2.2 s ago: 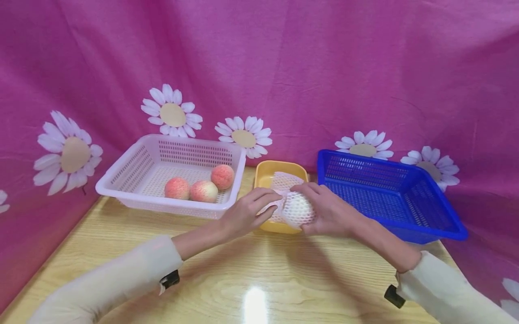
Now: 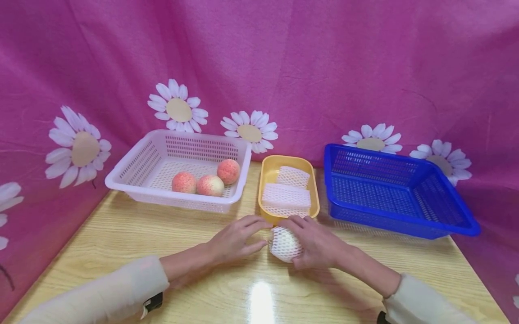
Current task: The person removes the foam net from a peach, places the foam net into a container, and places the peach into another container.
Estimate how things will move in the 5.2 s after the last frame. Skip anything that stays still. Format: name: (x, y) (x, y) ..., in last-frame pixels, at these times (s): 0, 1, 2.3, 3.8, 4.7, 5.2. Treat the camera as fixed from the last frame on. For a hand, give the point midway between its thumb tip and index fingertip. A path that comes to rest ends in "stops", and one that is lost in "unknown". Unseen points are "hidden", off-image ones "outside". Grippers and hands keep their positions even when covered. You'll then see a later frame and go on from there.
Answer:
left hand: (272, 232) (269, 235) (245, 232) (253, 232) (269, 234) (271, 235)
right hand: (288, 239) (288, 237) (326, 239) (318, 236) (299, 234) (289, 238)

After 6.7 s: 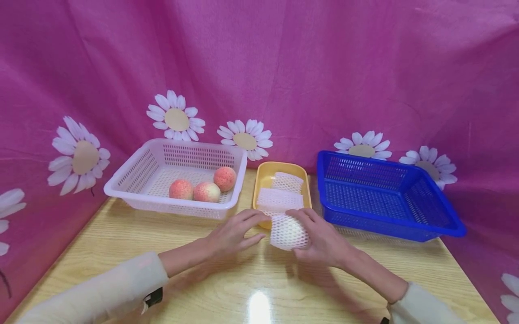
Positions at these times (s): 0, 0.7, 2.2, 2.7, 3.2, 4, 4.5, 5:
pale yellow and pink peach: (290, 231) (291, 223) (277, 218) (266, 211) (256, 208) (246, 203) (243, 199) (235, 190)
white foam net sleeve: (290, 231) (292, 223) (289, 219) (290, 205) (289, 186) (279, 187) (275, 203) (275, 204)
left hand: (271, 225) (277, 220) (276, 217) (270, 212) (258, 210) (248, 205) (245, 201) (238, 192)
right hand: (292, 229) (294, 220) (292, 214) (299, 199) (300, 184) (290, 186) (283, 202) (279, 205)

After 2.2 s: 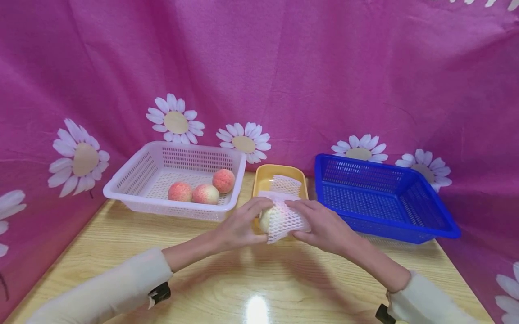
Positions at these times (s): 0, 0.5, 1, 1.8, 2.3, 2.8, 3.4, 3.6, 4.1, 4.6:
pale yellow and pink peach: (276, 220) (264, 213) (254, 210) (244, 204) (241, 200) (233, 192) (221, 181) (219, 179) (208, 173) (209, 172)
white foam net sleeve: (287, 220) (288, 206) (287, 188) (277, 189) (273, 204) (274, 205) (274, 204) (274, 204) (282, 202) (282, 202)
left hand: (274, 219) (268, 214) (256, 211) (246, 207) (244, 202) (236, 194) (226, 184) (221, 180) (213, 176) (215, 174)
right hand: (290, 216) (297, 201) (298, 186) (288, 189) (281, 204) (277, 207) (277, 209) (276, 207) (269, 199) (252, 197)

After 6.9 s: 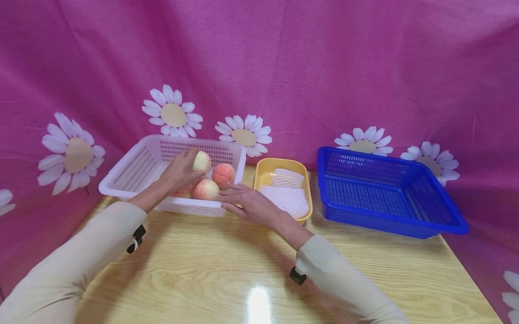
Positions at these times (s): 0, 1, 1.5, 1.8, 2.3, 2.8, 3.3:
pale yellow and pink peach: (200, 163) (198, 169) (198, 171) (197, 171) (195, 171) (192, 171) hidden
left hand: (209, 162) (209, 167) (208, 168) (207, 169) (204, 168) (198, 167) unknown

